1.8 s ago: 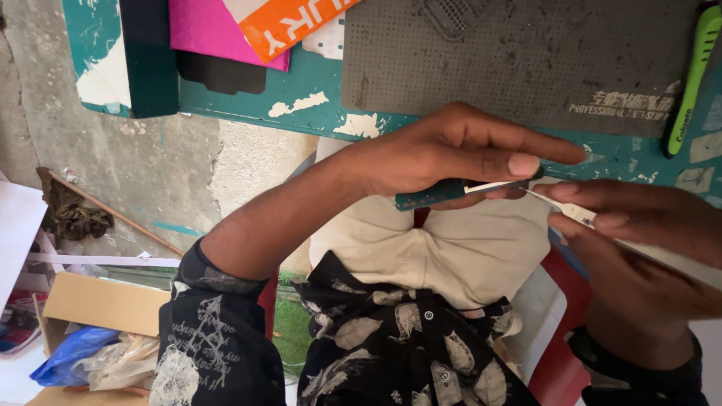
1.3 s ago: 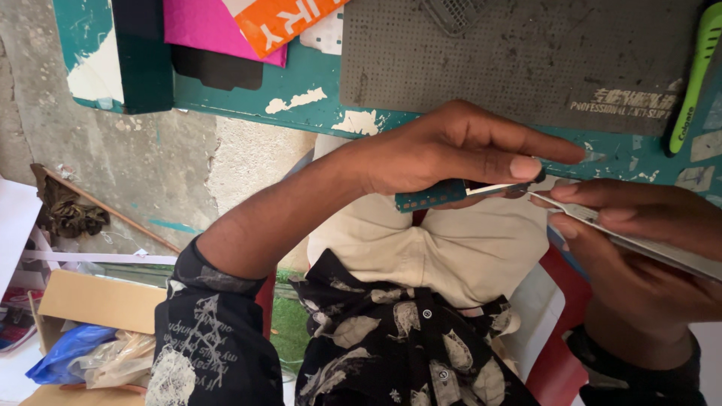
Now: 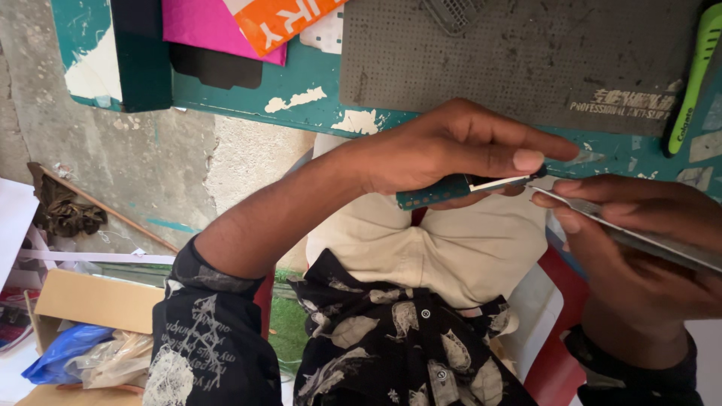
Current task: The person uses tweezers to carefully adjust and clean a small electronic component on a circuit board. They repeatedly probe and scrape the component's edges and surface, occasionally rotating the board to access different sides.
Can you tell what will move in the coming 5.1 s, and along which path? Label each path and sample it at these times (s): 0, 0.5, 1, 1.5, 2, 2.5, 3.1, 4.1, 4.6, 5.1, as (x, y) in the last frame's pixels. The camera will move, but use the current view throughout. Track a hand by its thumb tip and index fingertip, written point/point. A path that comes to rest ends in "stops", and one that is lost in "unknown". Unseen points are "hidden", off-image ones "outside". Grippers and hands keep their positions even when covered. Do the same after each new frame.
green phone circuit board: (470, 187) (472, 187) (472, 188) (472, 190) (471, 185) (472, 182) (475, 180) (470, 179) (472, 165) (470, 173)
metal tweezers: (637, 237) (638, 235) (637, 235) (636, 237) (634, 256) (632, 264) (615, 306) (647, 243) (656, 284) (664, 200)
left hand: (530, 166)/(571, 153) (534, 165)/(575, 153) (525, 170)/(562, 156) (531, 170)/(565, 159) (529, 160)/(571, 155) (528, 154)/(567, 152) (528, 153)/(564, 153) (525, 150)/(560, 148) (517, 134)/(562, 125) (522, 140)/(563, 138)
right hand: (566, 215)/(581, 201) (578, 207)/(627, 191) (574, 208)/(619, 190) (568, 212)/(610, 192) (561, 222)/(589, 201) (558, 233)/(585, 215) (546, 221)/(569, 209) (657, 223)/(596, 208) (578, 239)/(604, 213) (610, 191)/(641, 170)

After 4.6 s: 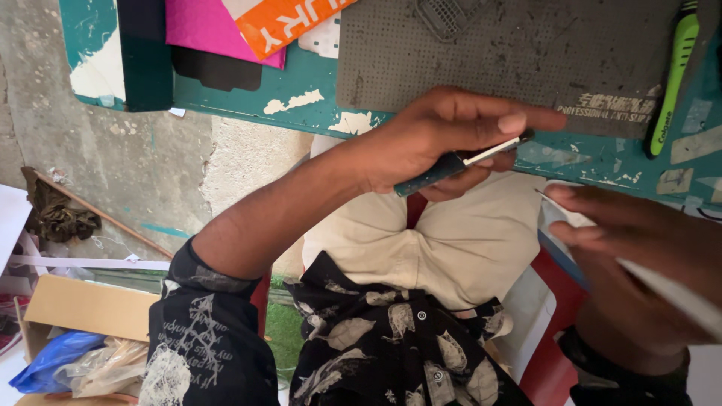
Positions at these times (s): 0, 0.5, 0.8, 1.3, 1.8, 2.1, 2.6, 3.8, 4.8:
green phone circuit board: (465, 162) (463, 169) (462, 169) (461, 169) (464, 168) (466, 172) (465, 172) (462, 181) (467, 176)
metal tweezers: (645, 275) (651, 193) (653, 200) (651, 214) (638, 198) (634, 217) (631, 232) (628, 226) (637, 253)
left hand: (508, 131)/(551, 123) (513, 135)/(553, 134) (511, 134)/(553, 134) (511, 134)/(552, 132) (513, 133)/(554, 125) (514, 138)/(554, 128) (515, 136)/(556, 127) (516, 146)/(554, 140) (517, 145)/(556, 132)
right hand: (569, 234)/(594, 206) (599, 186)/(628, 164) (624, 199)/(649, 168) (602, 203)/(641, 173) (579, 180)/(616, 162) (565, 188)/(609, 166) (550, 216)/(571, 186) (546, 202)/(566, 181) (562, 233)/(546, 191)

